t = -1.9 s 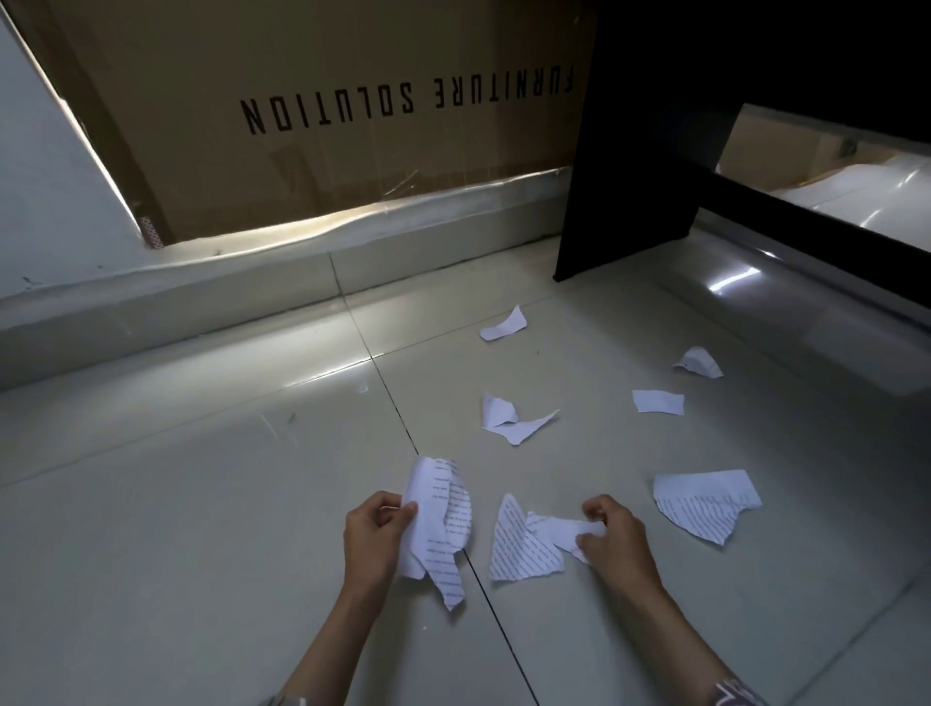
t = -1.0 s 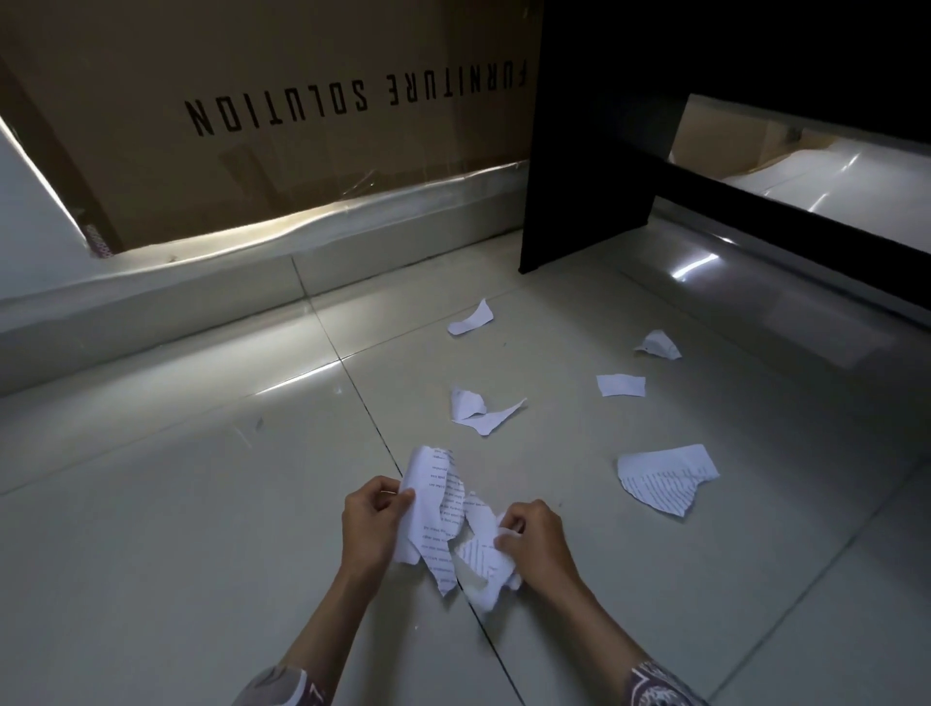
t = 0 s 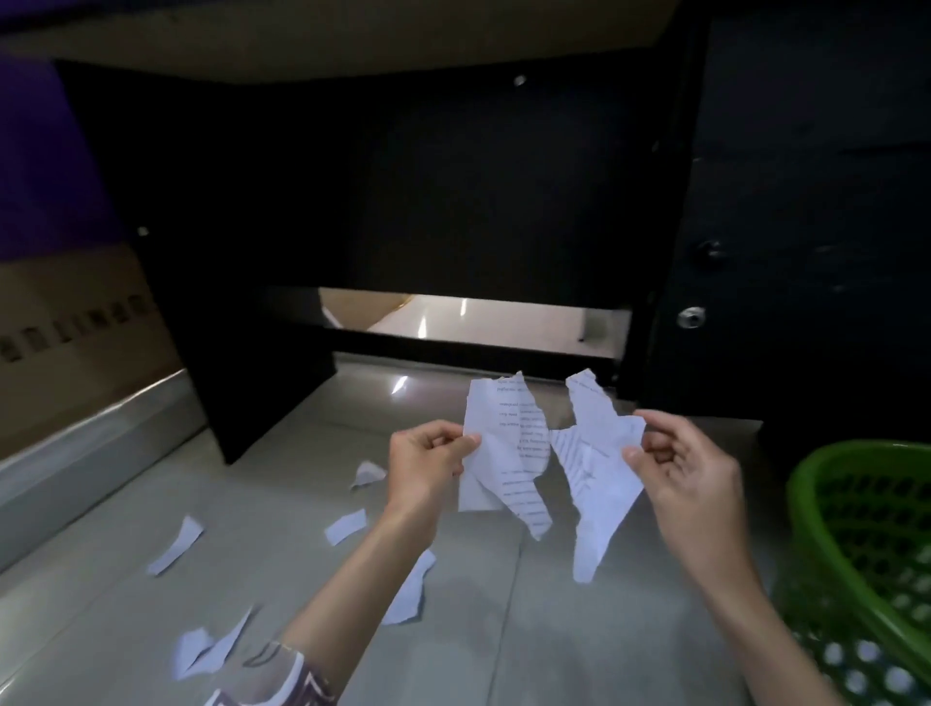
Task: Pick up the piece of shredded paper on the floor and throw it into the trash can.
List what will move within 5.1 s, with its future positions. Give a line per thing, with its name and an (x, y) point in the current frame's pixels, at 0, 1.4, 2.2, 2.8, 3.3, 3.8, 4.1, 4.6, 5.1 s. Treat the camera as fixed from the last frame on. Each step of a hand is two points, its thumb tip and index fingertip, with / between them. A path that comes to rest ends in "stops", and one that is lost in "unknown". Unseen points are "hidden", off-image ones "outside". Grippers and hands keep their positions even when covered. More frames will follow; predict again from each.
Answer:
wide printed paper piece with blank margin: (409, 590) (409, 590) (409, 590) (409, 590) (413, 576) (292, 579) (264, 582) (257, 568) (234, 573)
small rectangular paper scrap: (346, 527) (346, 527) (346, 527) (346, 527) (346, 527) (351, 521) (353, 526) (363, 453) (356, 483)
small crumpled triangular paper scrap: (368, 475) (368, 475) (368, 475) (368, 475) (368, 475) (368, 475) (368, 475) (368, 475) (356, 501)
left hand: (478, 441)/(479, 451) (869, 455)/(854, 443) (485, 491)/(493, 493) (392, 572)/(377, 561) (404, 584)/(394, 576) (296, 577)/(295, 574) (269, 579)/(268, 576) (260, 568)/(259, 562) (238, 571)/(237, 564)
right hand: (624, 447)/(623, 420) outside (551, 448)/(554, 444) (446, 538)/(440, 533) (433, 537)/(428, 538) (361, 509)/(360, 501) (360, 518)/(354, 511) (367, 457)/(367, 453) (365, 486)/(361, 477)

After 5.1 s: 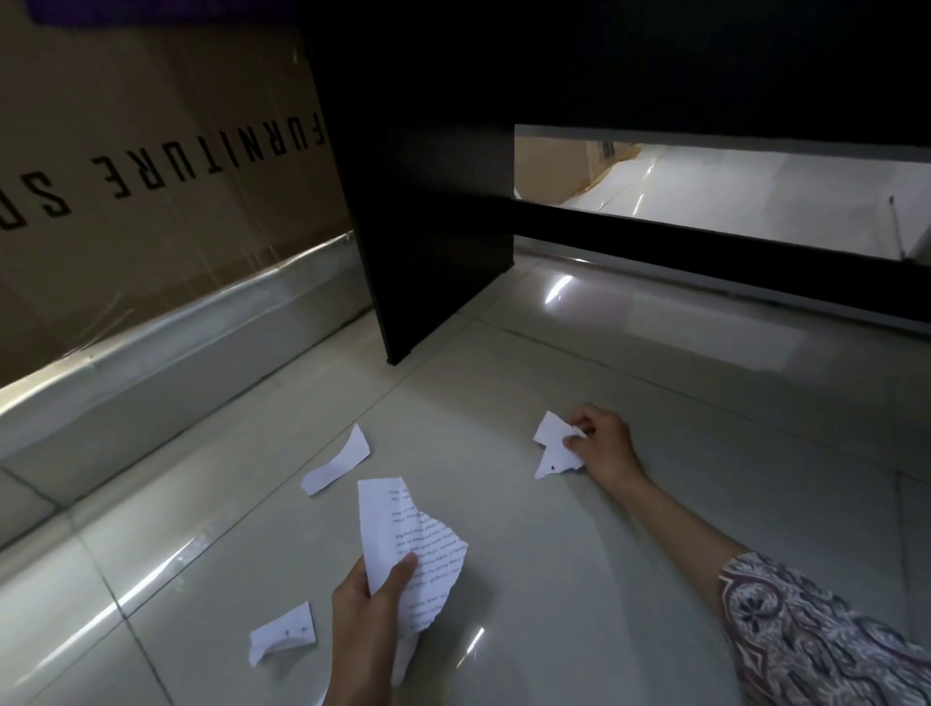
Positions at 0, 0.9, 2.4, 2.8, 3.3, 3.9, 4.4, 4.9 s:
wide printed paper piece with blank margin: (409, 553) outside hidden hidden hidden hidden hidden hidden
small rectangular paper scrap: (557, 434) outside hidden hidden hidden hidden hidden hidden
small crumpled triangular paper scrap: (554, 460) outside hidden hidden hidden hidden hidden hidden
small curled paper scrap: (282, 633) (282, 633) (282, 633) (282, 633) (282, 633) (294, 622) (279, 589) (319, 495)
pointed paper scrap: (392, 657) (392, 657) (392, 657) (392, 657) (392, 657) (392, 657) (387, 650) (398, 583)
left hand: (416, 554)/(413, 542) outside unknown

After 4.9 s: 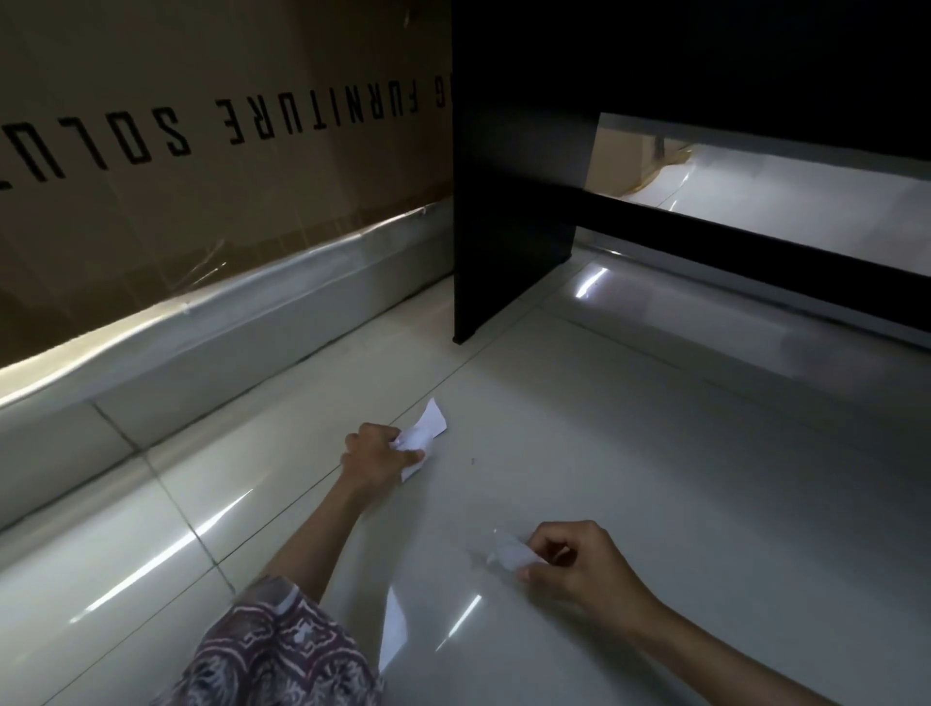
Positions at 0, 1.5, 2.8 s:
small curled paper scrap: (409, 463) (556, 454) hidden
pointed paper scrap: (515, 553) (630, 454) hidden
curved paper strip: (423, 429) (560, 415) hidden
left hand: (427, 453)/(405, 460) (558, 462)/(549, 461) unknown
right hand: (515, 568)/(522, 575) (624, 485)/(636, 491) unknown

